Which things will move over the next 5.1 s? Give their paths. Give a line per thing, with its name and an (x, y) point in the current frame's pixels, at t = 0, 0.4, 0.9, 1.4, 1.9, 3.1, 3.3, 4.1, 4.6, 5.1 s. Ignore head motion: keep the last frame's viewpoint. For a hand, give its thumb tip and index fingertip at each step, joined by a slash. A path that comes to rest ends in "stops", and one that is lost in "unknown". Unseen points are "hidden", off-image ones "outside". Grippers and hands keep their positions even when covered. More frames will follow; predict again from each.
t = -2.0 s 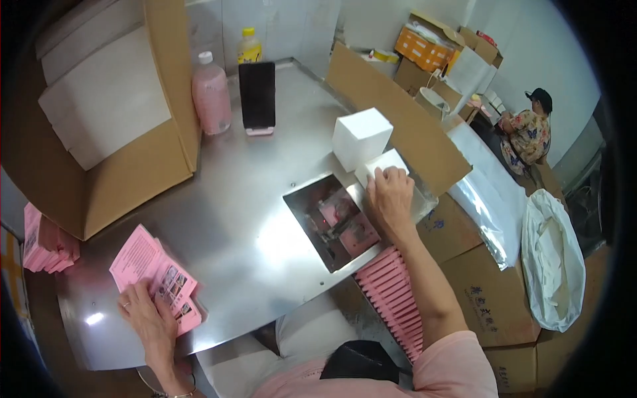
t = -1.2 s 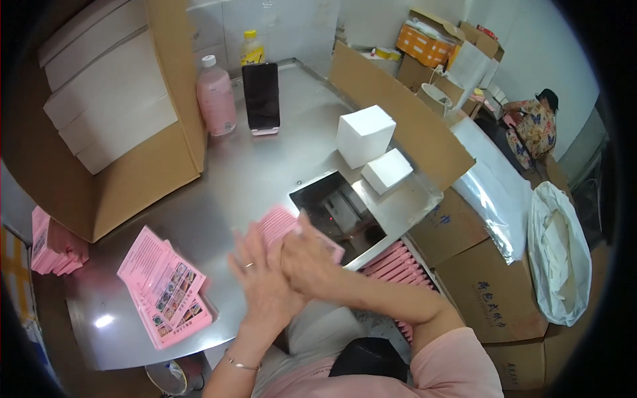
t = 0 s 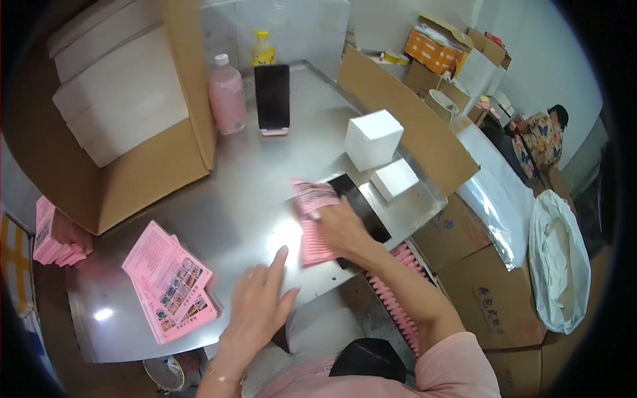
pink printed tissue sleeve: (318, 223) (358, 223) hidden hidden hidden hidden hidden hidden hidden hidden
pink printed tissue sleeve: (166, 270) (165, 266) (318, 260) (317, 260) (318, 263) (301, 265) (296, 244) (362, 221) hidden hidden
pink printed tissue sleeve: hidden hidden (170, 288) (170, 288) (170, 288) (170, 288) (170, 288) (170, 288) (165, 276) (294, 260)
folded white tissues: hidden hidden (350, 195) (386, 178) (330, 230) hidden hidden hidden hidden hidden
folded white tissues: hidden hidden hidden hidden hidden hidden hidden (392, 178) (362, 127) (373, 128)
left hand: (287, 290)/(281, 249) (164, 292)/(160, 282) (315, 287)/(317, 262) (300, 288)/(294, 261) (300, 294)/(294, 262) (298, 291)/(287, 257) (312, 290)/(301, 238) (171, 289)/(143, 253) (161, 290)/(155, 288) (290, 276)/(288, 268)
right hand: (319, 224)/(319, 218) (387, 186)/(392, 177) (362, 211)/(358, 193) (392, 186)/(393, 175) (342, 251)/(334, 236) (325, 273)/(312, 255) (299, 252)/(294, 241) (390, 194)/(396, 192) (368, 135)/(371, 131) (379, 142)/(377, 126)

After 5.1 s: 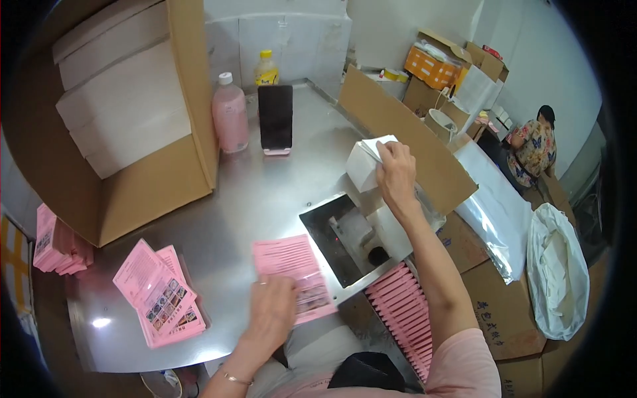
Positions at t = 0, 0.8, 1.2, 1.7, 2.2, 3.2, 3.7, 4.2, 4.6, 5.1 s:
pink printed tissue sleeve: (294, 280) (279, 283) (289, 277) (303, 281) (306, 245) (372, 264) hidden hidden hidden hidden
pink printed tissue sleeve: (154, 286) (154, 286) (154, 286) (154, 286) (154, 286) (211, 271) (299, 279) (282, 274) (291, 281) (294, 259)
short stack of white tissues: (371, 163) (371, 163) (371, 163) (371, 163) (371, 163) (393, 196) stops
folded white tissues: hidden (362, 157) (360, 154) (371, 153) (297, 244) hidden hidden hidden hidden hidden
folded white tissues: hidden hidden hidden hidden hidden (388, 184) (301, 282) (279, 274) hidden hidden
folded white tissues: hidden hidden hidden hidden hidden hidden hidden hidden (390, 189) (305, 245)
left hand: (290, 294)/(288, 287) (296, 299)/(273, 272) (306, 302)/(280, 280) (292, 300)/(290, 280) (285, 312)/(284, 274) (228, 303)/(225, 294) (298, 315)/(289, 284) (294, 304)/(279, 276) (300, 302)/(284, 281) (303, 313)/(299, 267)
right hand: (376, 164)/(374, 148) (363, 162)/(367, 151) (366, 159)/(367, 157) (377, 170)/(369, 150) (309, 248)/(306, 240) (389, 195)/(391, 185) (331, 297)/(316, 281) (372, 217)/(380, 201) (394, 196)/(396, 189) (300, 273)/(292, 249)

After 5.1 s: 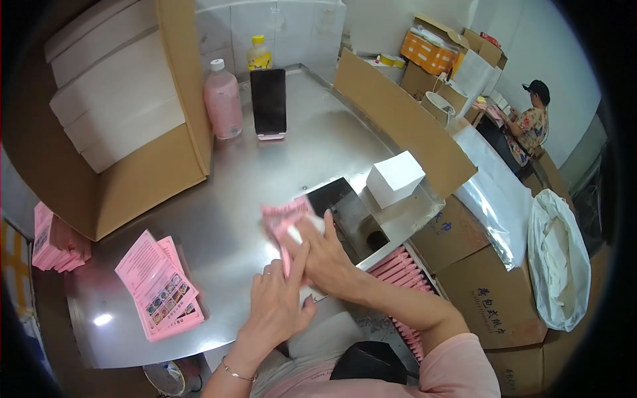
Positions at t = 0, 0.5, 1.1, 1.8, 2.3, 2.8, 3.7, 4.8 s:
pink printed tissue sleeve: (294, 244) (304, 261) (319, 229) (365, 232) hidden hidden hidden hidden
pink printed tissue sleeve: (155, 279) (155, 279) (155, 279) (245, 265) (281, 260) (277, 268) (333, 228) hidden
pink printed tissue sleeve: hidden hidden hidden (165, 286) (165, 286) (165, 286) (165, 286) (295, 264)
folded white tissues: (305, 230) (303, 258) hidden hidden hidden hidden hidden hidden
folded white tissues: hidden hidden hidden (400, 168) (346, 220) (277, 278) hidden hidden
left hand: (303, 300)/(298, 251) (297, 287)/(286, 258) (286, 309)/(275, 269) (254, 289)/(250, 276) (294, 285)/(272, 248) (297, 293)/(278, 269) (238, 319)/(241, 298) (291, 302)/(280, 270)
right hand: (299, 258)/(291, 233) (327, 266)/(306, 250) (320, 231)/(316, 224) (400, 180)/(399, 166) (285, 289)/(272, 272) (389, 181)/(393, 179) (348, 237)/(347, 232) (320, 296)/(307, 279)

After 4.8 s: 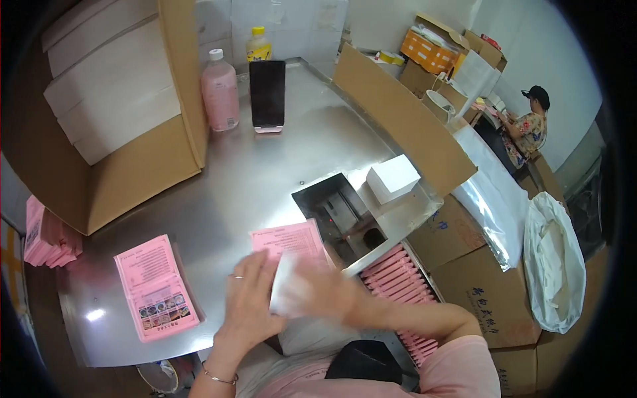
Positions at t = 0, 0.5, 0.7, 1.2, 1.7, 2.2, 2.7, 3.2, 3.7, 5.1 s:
pink printed tissue sleeve: (292, 261) (277, 254) (280, 253) (296, 272) (337, 221) (357, 220) hidden hidden hidden hidden
pink printed tissue sleeve: (155, 287) (155, 287) (155, 287) (155, 287) (155, 287) (153, 277) (296, 254) (263, 262) (270, 261) (323, 221)
folded white tissues: (286, 284) (272, 252) hidden hidden hidden hidden hidden hidden hidden hidden
folded white tissues: hidden hidden (380, 180) (303, 260) hidden hidden hidden hidden hidden hidden
folded white tissues: hidden hidden hidden hidden hidden (379, 174) (323, 207) (249, 247) hidden hidden
left hand: (288, 300)/(277, 267) (285, 289)/(270, 258) (289, 282)/(273, 253) (292, 301)/(284, 269) (256, 318)/(262, 295) (170, 306)/(165, 293) (293, 293)/(276, 251) (275, 280)/(251, 249) (270, 283)/(256, 258) (275, 323)/(276, 288)
right hand: (318, 294)/(304, 277) (371, 198)/(376, 179) (385, 182)/(389, 176) (325, 285)/(308, 268) (337, 229)/(339, 227) (387, 183)/(388, 177) (294, 272)/(284, 255) (373, 191)/(384, 185) (385, 188)/(384, 177) (317, 229)/(321, 220)

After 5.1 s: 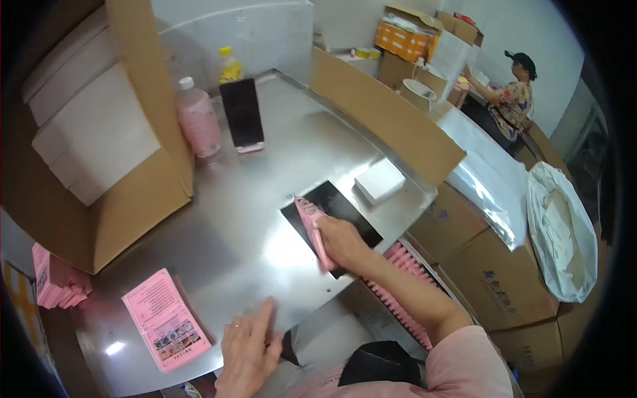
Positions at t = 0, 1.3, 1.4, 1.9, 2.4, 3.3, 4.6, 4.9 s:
pink printed tissue sleeve: (165, 318) (299, 292) (282, 289) (275, 288) (268, 284) (293, 248) hidden hidden
pink printed tissue sleeve: hidden (185, 321) (185, 321) (185, 321) (185, 321) (185, 321) (246, 289) (252, 288)
folded white tissues: hidden (262, 316) (265, 288) hidden hidden hidden hidden hidden
left hand: (280, 339)/(274, 305) (288, 327)/(257, 284) (286, 319)/(254, 280) (276, 301)/(257, 276) (291, 308)/(252, 282) (284, 323)/(272, 281) (244, 306)/(243, 303) (249, 304)/(246, 301)
right hand: (311, 240)/(314, 231) (276, 318)/(268, 308) (274, 310)/(267, 299) (365, 195)/(371, 186) (375, 184)/(378, 187) (287, 247)/(283, 235) (372, 194)/(374, 198) (373, 196)/(373, 194)

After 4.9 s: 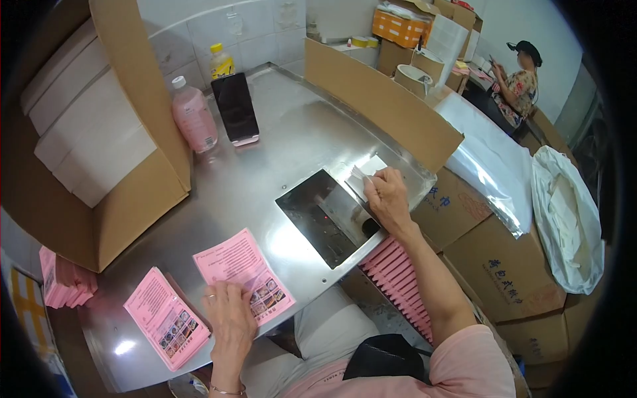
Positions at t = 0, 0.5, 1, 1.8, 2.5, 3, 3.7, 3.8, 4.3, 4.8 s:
pink printed tissue sleeve: (244, 278) (282, 270) (246, 275) stops
long block of white tissues: (86, 125) (86, 125) (86, 125) (73, 118) (82, 117) (71, 121) (190, 183) (206, 185) (220, 194) (215, 191)
folded white tissues: (360, 182) (285, 309) (245, 264) hidden hidden hidden (243, 284) stops
left hand: (246, 295)/(243, 292) (280, 304)/(263, 274) (279, 293)/(251, 269) (76, 168)/(57, 162) (67, 137)/(45, 139) (62, 154)/(39, 151) (172, 242)/(130, 222) (181, 237)/(145, 215) (190, 237)/(160, 219) (191, 250)/(159, 228)
right hand: (369, 183)/(369, 182) (295, 319)/(279, 307) (299, 253)/(283, 245) (120, 108)/(132, 77) (111, 97)/(127, 63) (103, 105)/(120, 69) (258, 168)/(271, 124) (276, 171)/(287, 130) (284, 172)/(289, 142) (289, 181)/(293, 157)

